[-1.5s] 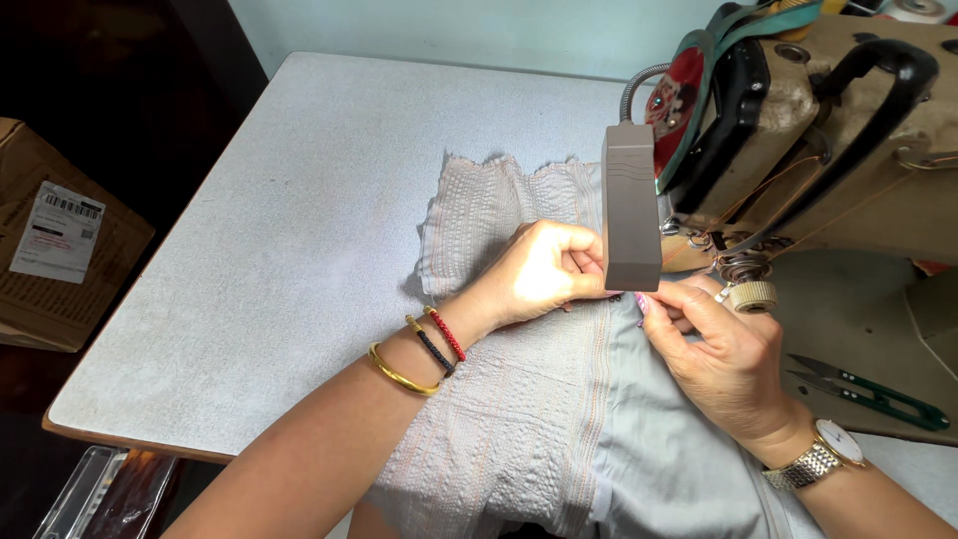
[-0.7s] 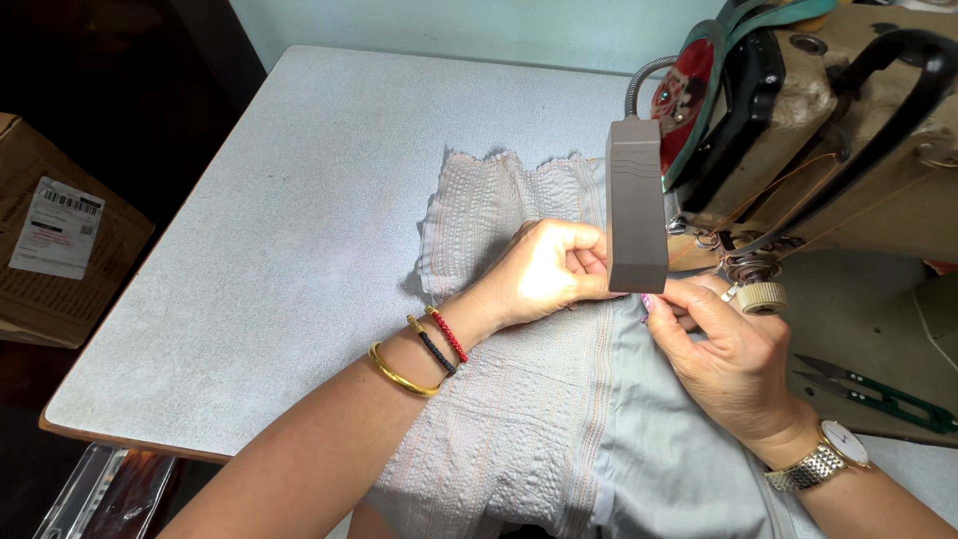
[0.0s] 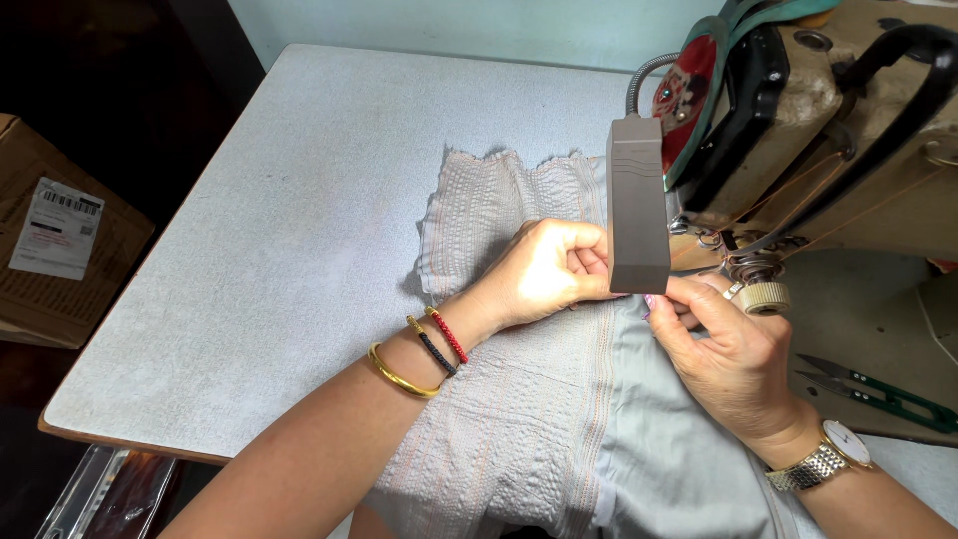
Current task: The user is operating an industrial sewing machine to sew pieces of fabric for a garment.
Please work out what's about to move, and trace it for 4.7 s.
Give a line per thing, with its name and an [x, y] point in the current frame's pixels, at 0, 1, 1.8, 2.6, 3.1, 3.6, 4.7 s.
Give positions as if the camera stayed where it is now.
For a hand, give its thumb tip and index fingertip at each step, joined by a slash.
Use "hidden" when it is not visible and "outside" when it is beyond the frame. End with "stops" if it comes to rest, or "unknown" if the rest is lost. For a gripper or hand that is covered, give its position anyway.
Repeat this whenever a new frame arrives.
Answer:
left hand: [620, 292]/[617, 282] [615, 296]/[594, 295] [638, 377]/[634, 371] [644, 385]/[671, 331] [635, 350]/[629, 349] [630, 304]/[626, 297] [616, 281]/[608, 274]
right hand: [658, 294]/[652, 288] [640, 302]/[652, 294] [663, 369]/[663, 354] [654, 354]/[652, 348] [671, 326]/[667, 336] [649, 285]/[636, 255] [640, 294]/[627, 285]

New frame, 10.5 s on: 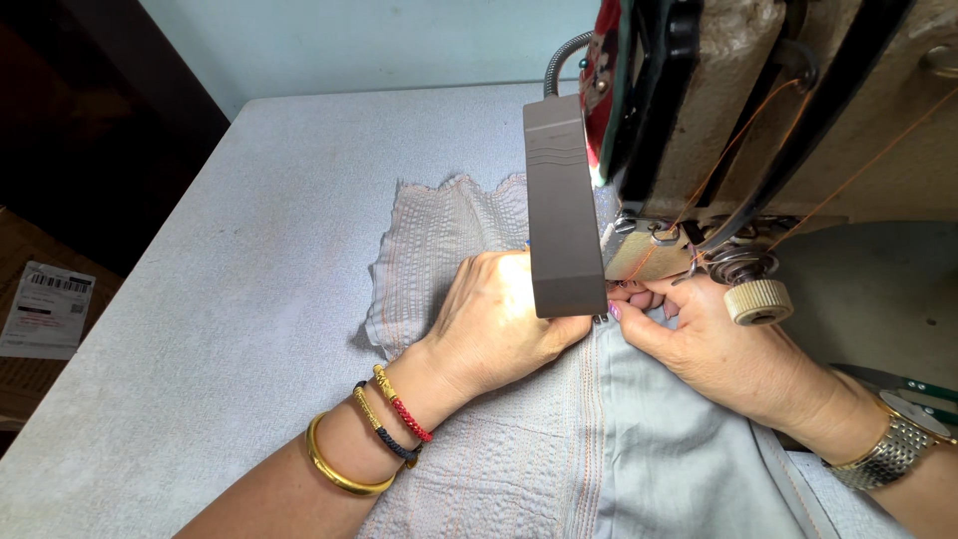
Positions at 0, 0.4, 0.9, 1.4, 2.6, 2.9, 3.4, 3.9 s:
light grey garment with smocked panel: [554, 407] [554, 407] [556, 405] [561, 401] [554, 489] [576, 487] [611, 482] [615, 478]
left hand: [581, 303]/[552, 306] [583, 301]/[554, 304] [576, 300]/[557, 295] [559, 277]/[574, 255] outside/[557, 455] outside/[605, 401] outside/[654, 403] outside/[637, 391]
right hand: [618, 305]/[609, 307] [614, 311]/[609, 308] [668, 294]/[659, 279] [649, 313]/[636, 281] [718, 281]/[732, 285] [645, 379]/[638, 335] [677, 365]/[636, 320] [672, 362]/[635, 319]

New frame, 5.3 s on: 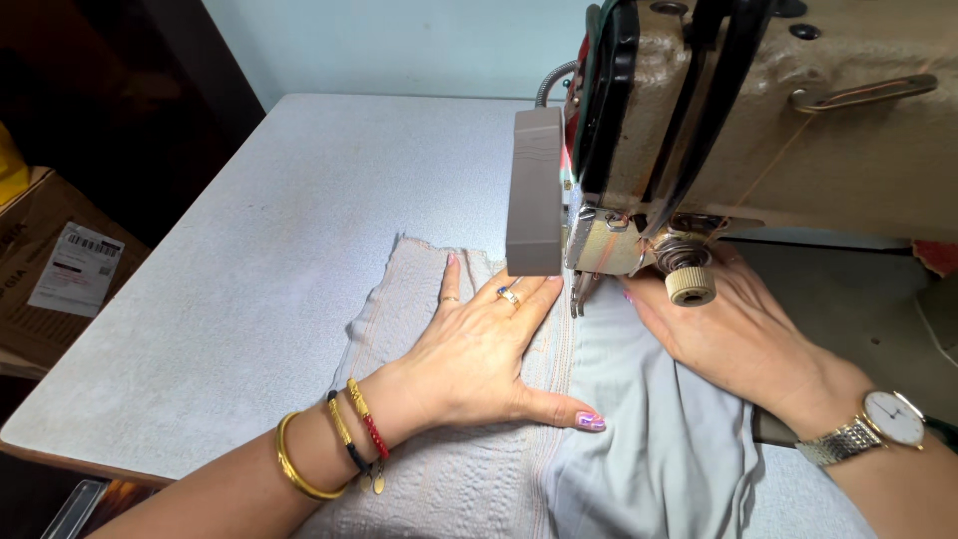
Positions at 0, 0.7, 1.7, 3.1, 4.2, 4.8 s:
light grey garment with smocked panel: [554, 434] [537, 416] [539, 417] [544, 438] [540, 411] [533, 435]
left hand: [594, 427]/[559, 283] [599, 382]/[585, 233] [604, 344]/[584, 222] [572, 405]/[551, 310] [577, 351]/[559, 273] [571, 418]/[554, 314]
right hand: [638, 292]/[630, 283] [644, 328]/[637, 296] [628, 377]/[635, 293] [580, 479]/[616, 363] [596, 385]/[628, 298] [594, 425]/[631, 333]

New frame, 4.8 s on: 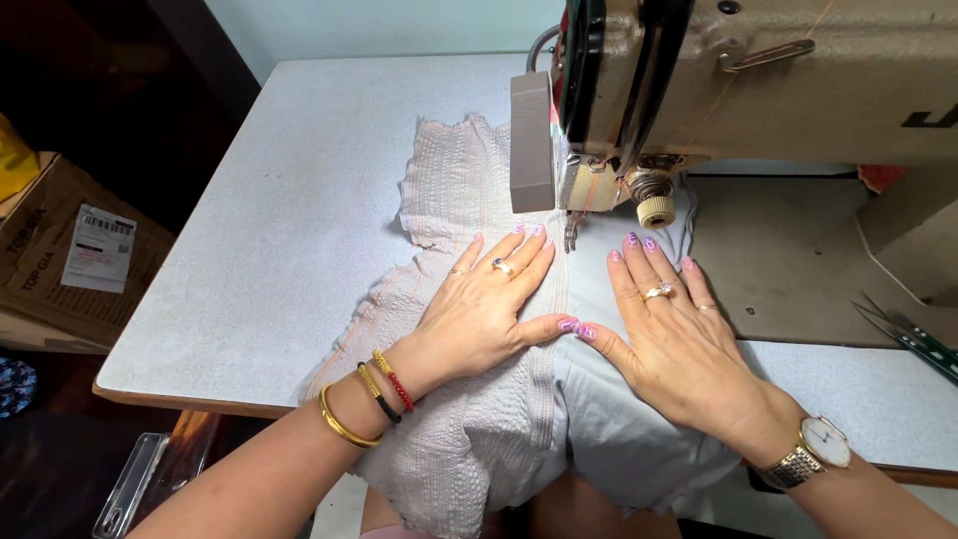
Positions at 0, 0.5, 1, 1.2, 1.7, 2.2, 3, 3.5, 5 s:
light grey garment with smocked panel: [539, 344] [539, 327] [541, 310] [543, 300] [535, 304] [534, 294] [544, 288] [541, 271] [544, 253]
left hand: [568, 326]/[551, 246] [569, 303]/[548, 227] [573, 278]/[560, 211] [571, 263]/[549, 205] [580, 299]/[559, 245] [559, 334]/[567, 285] [569, 307]/[555, 242] [574, 281]/[551, 224] [572, 316]/[552, 239]
right hand: [587, 333]/[615, 258] [589, 312]/[614, 239] [590, 281]/[608, 212] [589, 266]/[607, 213] [584, 294]/[589, 243] [588, 307]/[605, 247] [592, 274]/[598, 216] [584, 243]/[599, 212] [591, 310]/[595, 246]

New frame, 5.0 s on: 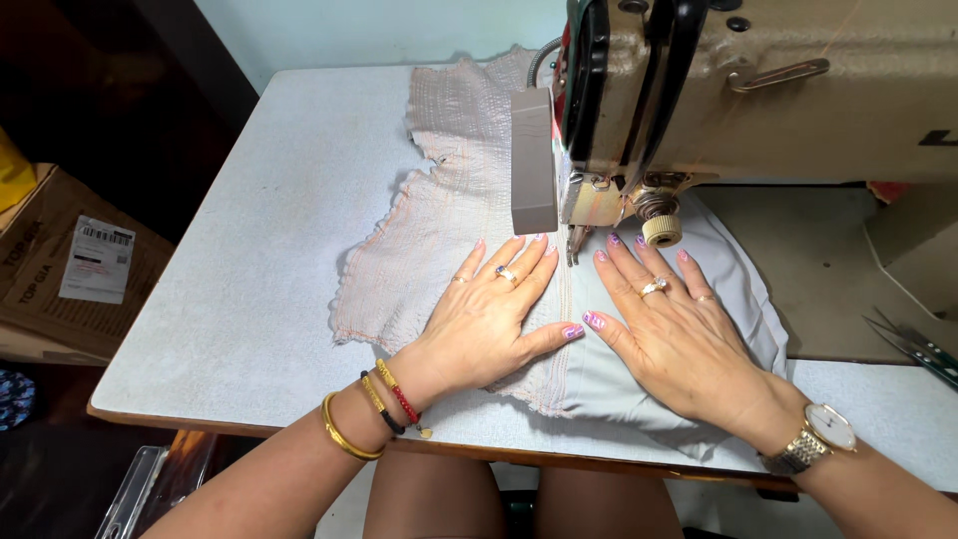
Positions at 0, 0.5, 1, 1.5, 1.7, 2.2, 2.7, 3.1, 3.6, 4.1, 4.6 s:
light grey garment with smocked panel: [546, 266] [544, 251] [548, 238] [546, 227] [548, 225] [545, 219] [534, 198] [525, 174] [504, 159] [450, 192] [465, 360]
left hand: [576, 333]/[554, 252] [575, 307]/[554, 236] [576, 269]/[556, 215] [578, 292]/[566, 226] [577, 310]/[569, 235] [554, 314]/[559, 243] [556, 286]/[560, 233] [562, 259]/[554, 220] [531, 185]/[527, 162] [496, 217]/[469, 189] [507, 373]/[457, 378]
right hand: [595, 325]/[598, 259] [599, 298]/[599, 238] [594, 262]/[602, 233] [654, 366]/[667, 364] [648, 350]/[670, 352] [590, 328]/[597, 259] [602, 286]/[599, 230] [600, 262]/[606, 235] [591, 236]/[609, 230] [601, 280]/[583, 269] [613, 351]/[604, 325]

